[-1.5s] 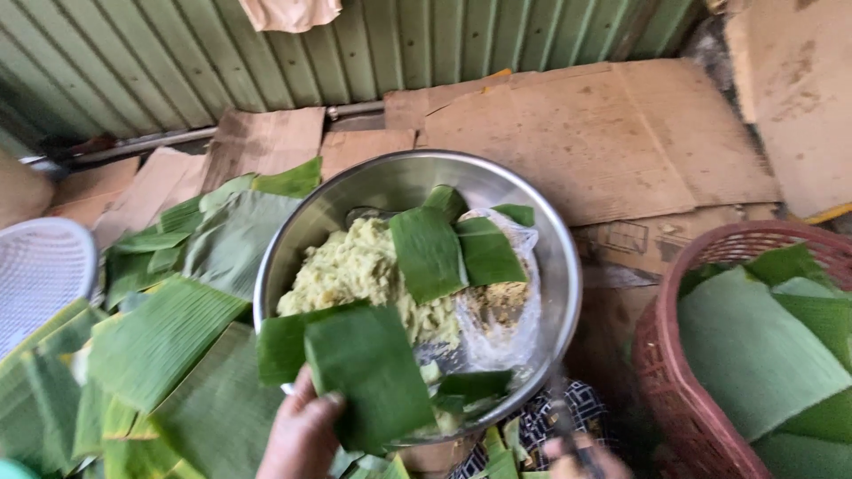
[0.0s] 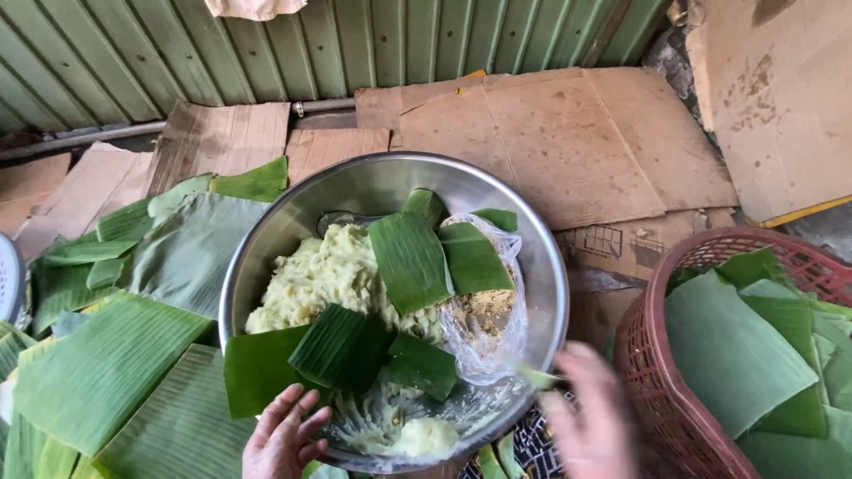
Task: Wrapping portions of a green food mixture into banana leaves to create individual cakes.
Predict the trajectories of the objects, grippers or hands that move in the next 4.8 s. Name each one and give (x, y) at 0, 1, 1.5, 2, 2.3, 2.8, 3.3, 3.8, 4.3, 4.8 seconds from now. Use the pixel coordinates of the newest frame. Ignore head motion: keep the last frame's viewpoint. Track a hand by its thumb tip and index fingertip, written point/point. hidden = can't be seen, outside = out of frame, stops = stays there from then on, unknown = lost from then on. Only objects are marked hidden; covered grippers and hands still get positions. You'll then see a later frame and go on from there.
pale green dough portion: (426, 436) (426, 436) (426, 436) (410, 427) (413, 431) (413, 441) (380, 415) (388, 400) (375, 406) (376, 392)
right hand: (546, 407)/(555, 363) outside/(602, 462) unknown

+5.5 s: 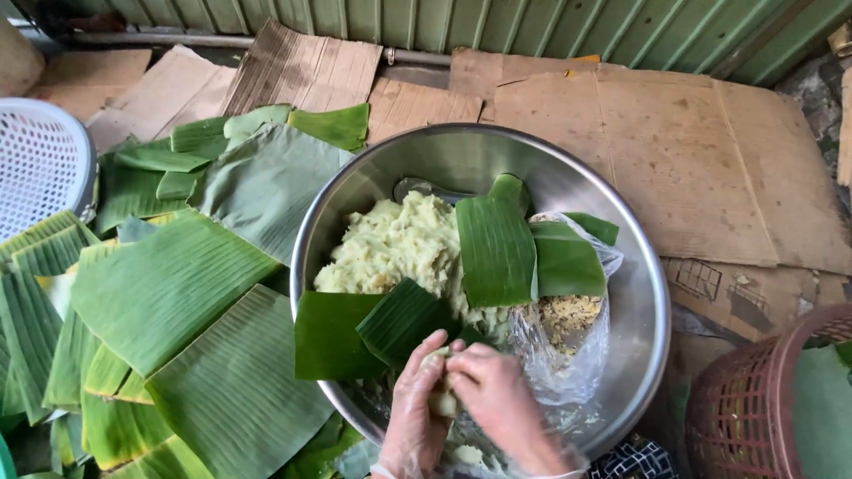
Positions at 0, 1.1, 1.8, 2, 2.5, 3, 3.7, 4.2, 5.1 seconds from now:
dark green banana leaf square: (406, 322) (406, 322) (406, 322) (406, 322) (412, 345) (435, 364) (443, 369) (437, 399) (438, 377)
pale green dough portion: (442, 383) (445, 380) (450, 372) (514, 416) (508, 417) (423, 386) (420, 364) (442, 374) hidden
left hand: (437, 361)/(445, 337) (440, 366)/(442, 335) (422, 367)/(447, 333) (405, 351)/(396, 316) (402, 359)/(409, 329) (378, 367)/(417, 353) (386, 360)/(423, 357) (398, 363)/(439, 360) (416, 376)/(431, 353)
right hand: (452, 377)/(444, 375) (447, 411)/(454, 393) (480, 373)/(483, 332) (519, 406)/(510, 375) (512, 404)/(505, 378) (432, 421)/(435, 367) (432, 440)/(410, 391) (432, 393)/(427, 372) (420, 429)/(434, 390)

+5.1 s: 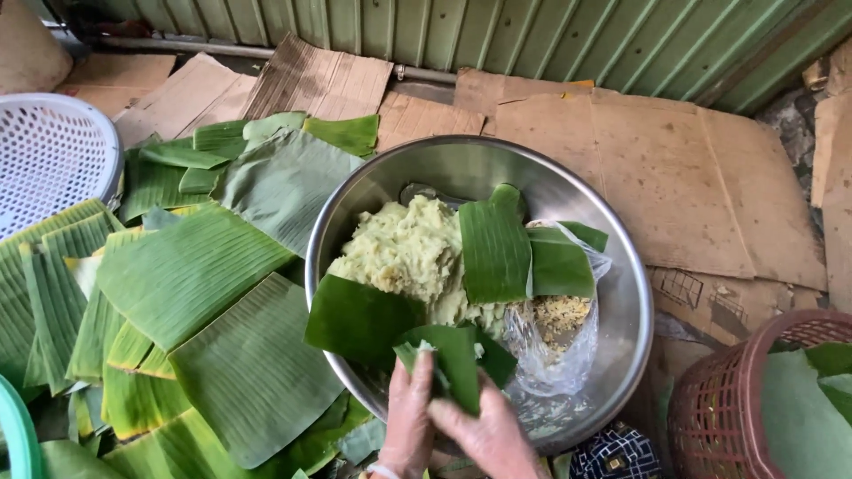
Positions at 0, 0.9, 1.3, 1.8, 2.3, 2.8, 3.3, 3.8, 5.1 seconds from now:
dark green banana leaf square: (446, 362) (410, 391) (420, 398) (225, 462) hidden hidden hidden hidden hidden
small dark banana leaf piece: (497, 357) (497, 357) (497, 357) (497, 357) (497, 357) (497, 357) (497, 357) (482, 369) (452, 365)
left hand: (428, 357)/(439, 340) (390, 343)/(402, 336) (394, 346)/(411, 353) (334, 421)/(302, 400) unknown
right hand: (431, 406)/(441, 374) (406, 397)/(423, 384) (425, 413)/(434, 377) (427, 400)/(434, 389) (418, 400)/(428, 414) (429, 335)/(432, 338) (435, 416)/(441, 419) (417, 424)/(417, 404) (466, 380)/(465, 368)

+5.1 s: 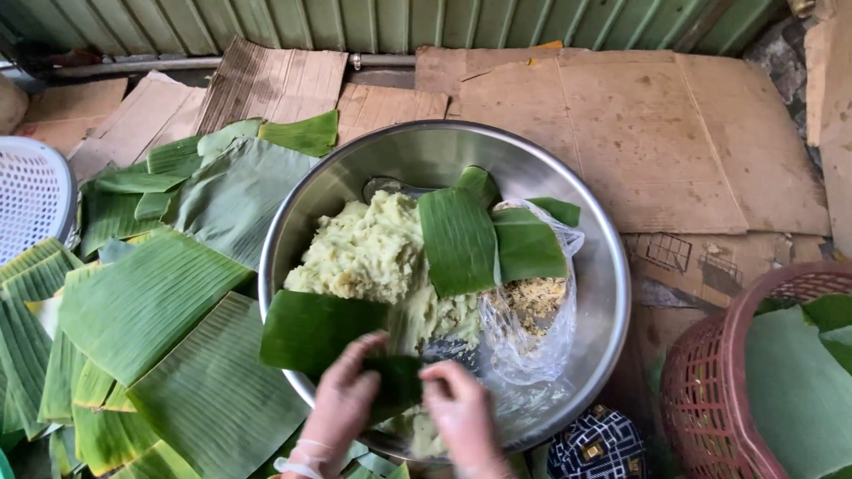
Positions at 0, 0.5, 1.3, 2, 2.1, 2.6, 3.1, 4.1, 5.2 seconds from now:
small dark banana leaf piece: (393, 383) (354, 328) (408, 331) stops
pale green dough portion: (423, 432) (423, 432) (420, 406) (416, 384) (417, 398) (434, 402) (418, 389) (421, 377) (417, 387)
left hand: (367, 383)/(380, 336) (312, 341)/(290, 304) (395, 397)/(407, 361) (414, 365)/(425, 332) (415, 367)/(421, 341) (436, 390)/(447, 351) (420, 359)/(427, 348) (393, 351)/(424, 333) (395, 364)/(414, 318)
right hand: (427, 389)/(424, 377) (409, 372)/(414, 360) (410, 449)/(411, 444) (419, 408)/(414, 364) (427, 397)/(421, 368) (446, 385)/(440, 376) (538, 300)/(533, 300) (431, 377)/(423, 351) (442, 381)/(454, 325)

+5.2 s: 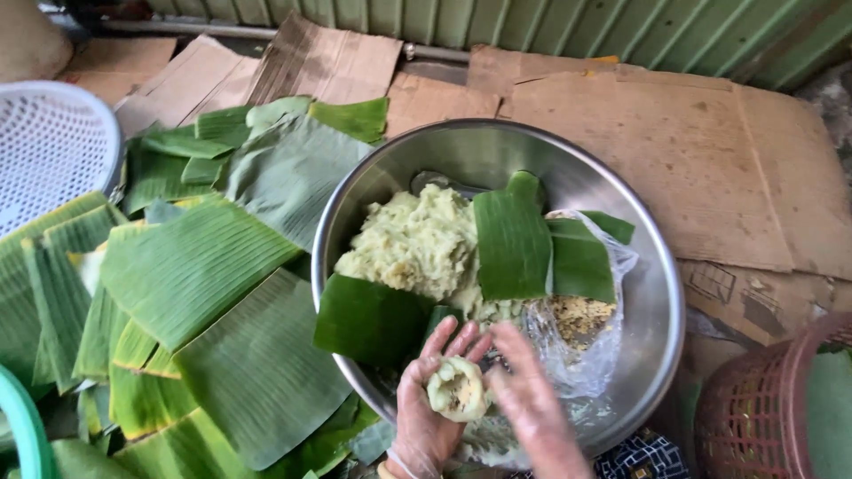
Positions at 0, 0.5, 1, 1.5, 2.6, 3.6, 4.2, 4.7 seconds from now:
wide green banana leaf piece: (373, 322) (373, 322) (373, 322) (346, 326) (407, 341) (397, 338) (415, 380) (392, 345)
pale green dough portion: (457, 389) (436, 388) (468, 393) (470, 395) (392, 401) (387, 416) (393, 404) hidden
left hand: (438, 363)/(453, 318) (428, 365)/(437, 332) (351, 342)/(308, 313) (310, 342)/(319, 326) (356, 358)/(389, 351) (348, 351)/(388, 349) (365, 349)/(415, 371) (350, 354)/(386, 343)
right hand: (487, 385)/(495, 330) (446, 393)/(457, 347) (468, 392)/(463, 361) (463, 388)/(459, 367) (391, 432)/(394, 376) (400, 410)/(382, 365) (459, 340)/(457, 329) (386, 421)/(376, 370)

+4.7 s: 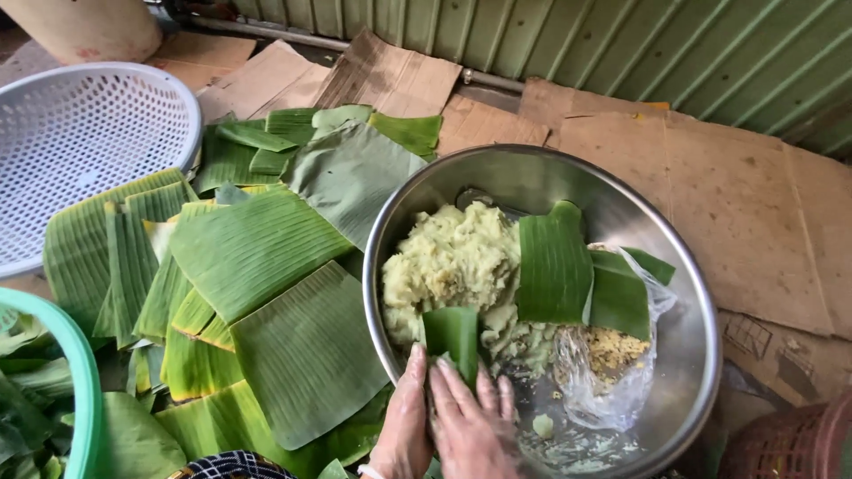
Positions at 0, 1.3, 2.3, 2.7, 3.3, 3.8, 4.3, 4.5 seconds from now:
wide green banana leaf piece: (453, 353) (459, 378) (429, 410) (431, 404) (382, 424) hidden hidden hidden
small dark banana leaf piece: (471, 356) (471, 356) (471, 356) (471, 356) (471, 356) (471, 356) (476, 348) (470, 382)
left hand: (416, 353)/(444, 350) (455, 380)/(461, 339) (426, 365)/(441, 369) (433, 383)/(451, 405) (321, 370)/(357, 392) (114, 428)/(113, 388) (479, 359)/(493, 339) (465, 376)/(490, 353)
right hand: (438, 424)/(437, 372) (457, 406)/(456, 375) (440, 399)/(413, 399) (444, 433)/(437, 391) (456, 442)/(455, 410) (494, 420)/(493, 420) (505, 414)/(507, 412) (499, 416)/(511, 373)

